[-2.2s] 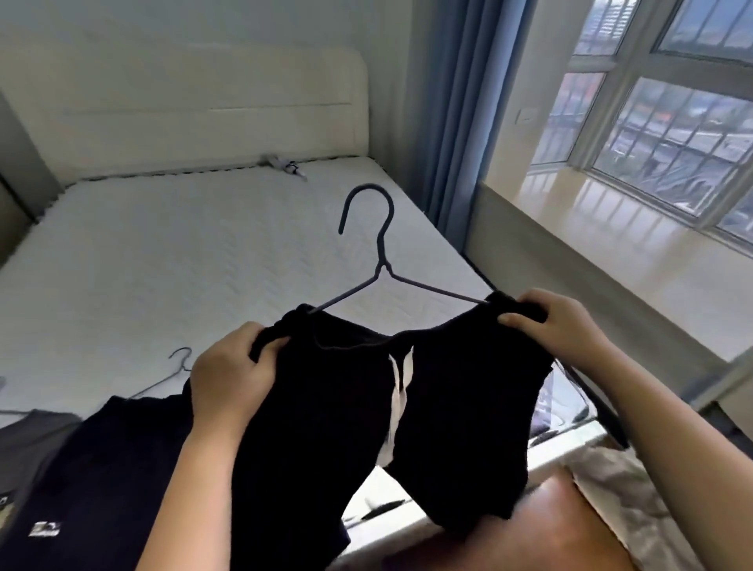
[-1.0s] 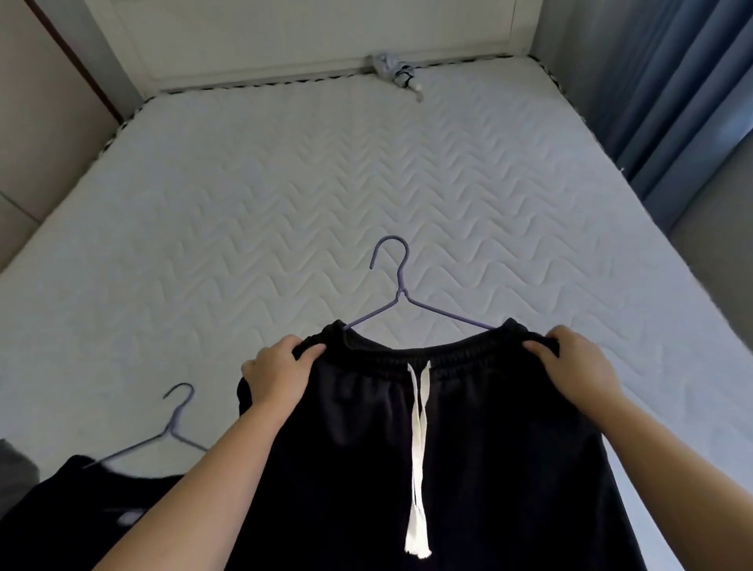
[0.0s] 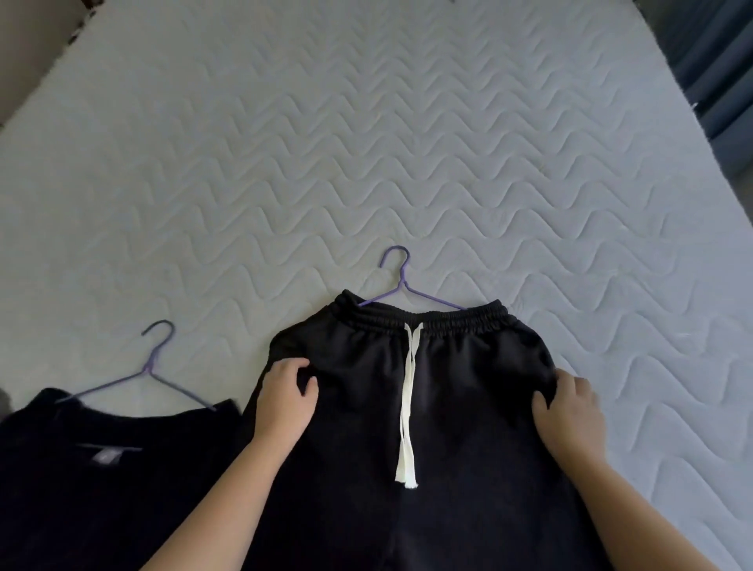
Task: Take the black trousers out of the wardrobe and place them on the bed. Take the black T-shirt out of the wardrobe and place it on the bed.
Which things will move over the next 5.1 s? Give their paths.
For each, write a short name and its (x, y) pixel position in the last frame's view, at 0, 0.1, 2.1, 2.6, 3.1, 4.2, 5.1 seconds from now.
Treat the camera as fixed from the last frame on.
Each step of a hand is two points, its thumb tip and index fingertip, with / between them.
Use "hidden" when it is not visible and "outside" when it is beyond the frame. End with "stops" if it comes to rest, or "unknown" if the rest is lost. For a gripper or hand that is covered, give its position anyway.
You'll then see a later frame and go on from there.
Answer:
left hand: (314, 374)/(307, 357) (300, 435)/(300, 417) unknown
right hand: (539, 395)/(556, 375) (541, 441)/(562, 413) unknown

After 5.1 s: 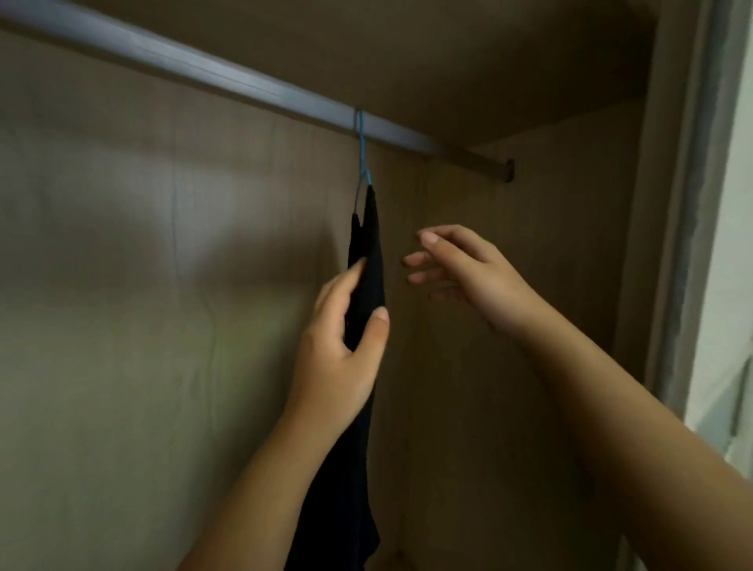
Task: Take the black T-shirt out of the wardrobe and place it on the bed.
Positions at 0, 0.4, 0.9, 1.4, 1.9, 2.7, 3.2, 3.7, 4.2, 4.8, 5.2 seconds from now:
black Li-Ning T-shirt on a blue hanger: (347, 436) (382, 393) (351, 374) (281, 493) outside hidden hidden hidden hidden hidden hidden
left hand: (387, 306)/(371, 253) (402, 311)/(403, 274) (296, 309)/(314, 282) (55, 358)/(22, 294) outside unknown
right hand: (422, 231)/(409, 232) (391, 207)/(389, 222) (409, 210)/(400, 213) (379, 323)/(370, 329) (308, 473)/(305, 504) unknown

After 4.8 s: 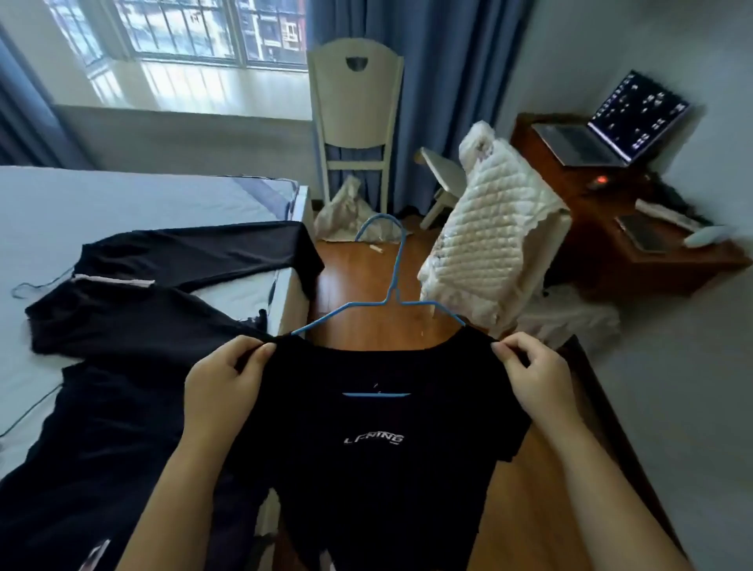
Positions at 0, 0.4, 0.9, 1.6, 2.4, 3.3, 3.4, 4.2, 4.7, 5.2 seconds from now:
black Li-Ning T-shirt on a blue hanger: (376, 465) (360, 335) (365, 204) (274, 154) (256, 159) (199, 225) (194, 228) (203, 242) (222, 222) (222, 222)
left hand: (270, 344)/(274, 352) (288, 239)/(290, 245) (297, 136)/(303, 139) (218, 114)/(225, 113) (180, 105)/(185, 115) (91, 203)/(95, 207) (85, 207)/(89, 212) (106, 235)/(110, 243) (159, 206)/(155, 210) (230, 189)/(231, 193)
right hand: (493, 343)/(494, 358) (431, 230)/(432, 233) (388, 110)/(389, 112) (265, 76)/(269, 70) (210, 92)/(214, 88) (149, 159)/(149, 164) (145, 162)/(144, 167) (152, 185)/(153, 186) (201, 162)/(199, 164) (262, 146)/(262, 150)

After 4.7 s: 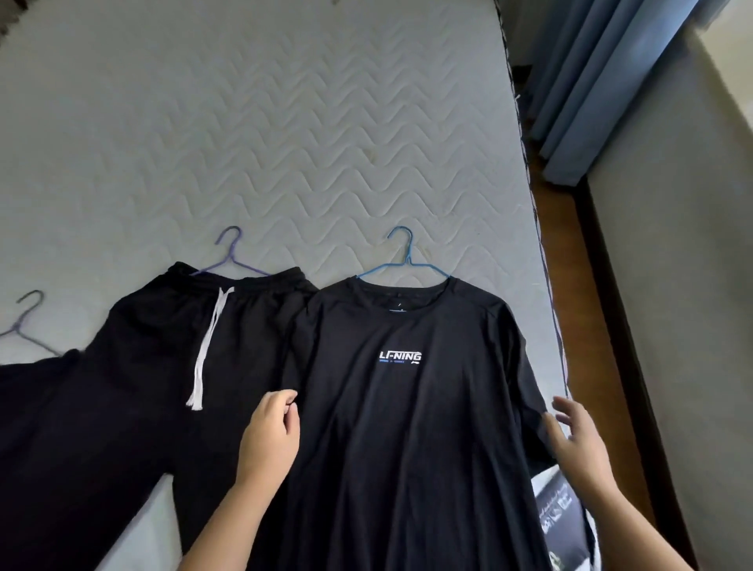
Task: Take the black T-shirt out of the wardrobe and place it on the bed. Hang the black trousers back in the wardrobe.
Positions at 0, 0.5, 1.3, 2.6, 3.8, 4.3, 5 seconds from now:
black drawstring trousers on a purple hanger: (177, 441) (177, 441) (177, 441) (177, 441) (177, 441) (209, 371) outside
left hand: (292, 404)/(295, 391) outside outside outside (119, 296)/(121, 282) (130, 274)/(128, 284) outside
right hand: (544, 416)/(549, 401) outside outside outside (261, 311)/(279, 302) (284, 284)/(307, 274) (78, 325)/(103, 317)

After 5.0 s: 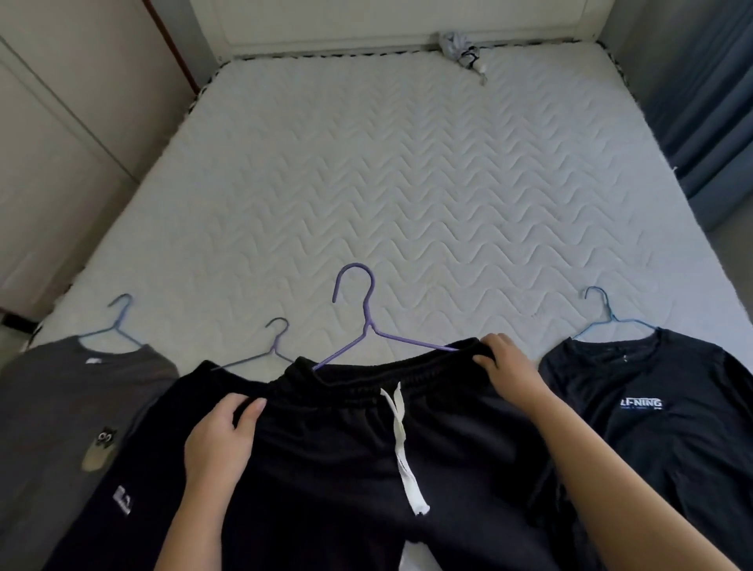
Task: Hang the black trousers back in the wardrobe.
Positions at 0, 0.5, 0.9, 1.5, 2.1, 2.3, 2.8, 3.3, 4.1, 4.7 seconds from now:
black drawstring trousers on a purple hanger: (394, 500) outside outside hidden hidden outside outside outside outside hidden
left hand: (259, 393)/(250, 392) outside unknown
right hand: (475, 351)/(478, 346) (387, 381)/(390, 364) outside unknown

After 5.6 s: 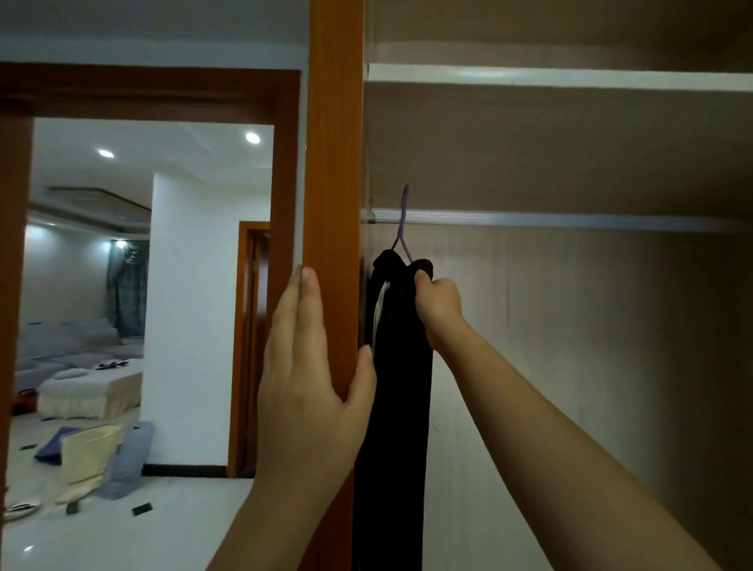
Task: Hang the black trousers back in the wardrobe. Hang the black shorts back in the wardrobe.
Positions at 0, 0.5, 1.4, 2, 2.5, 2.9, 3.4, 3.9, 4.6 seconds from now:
black drawstring trousers on a purple hanger: (394, 424) (409, 476) outside outside outside outside hidden hidden hidden
left hand: (377, 344)/(315, 260) (373, 365)/(322, 284) outside outside unknown
right hand: (419, 272)/(412, 291) (434, 347)/(438, 351) unknown

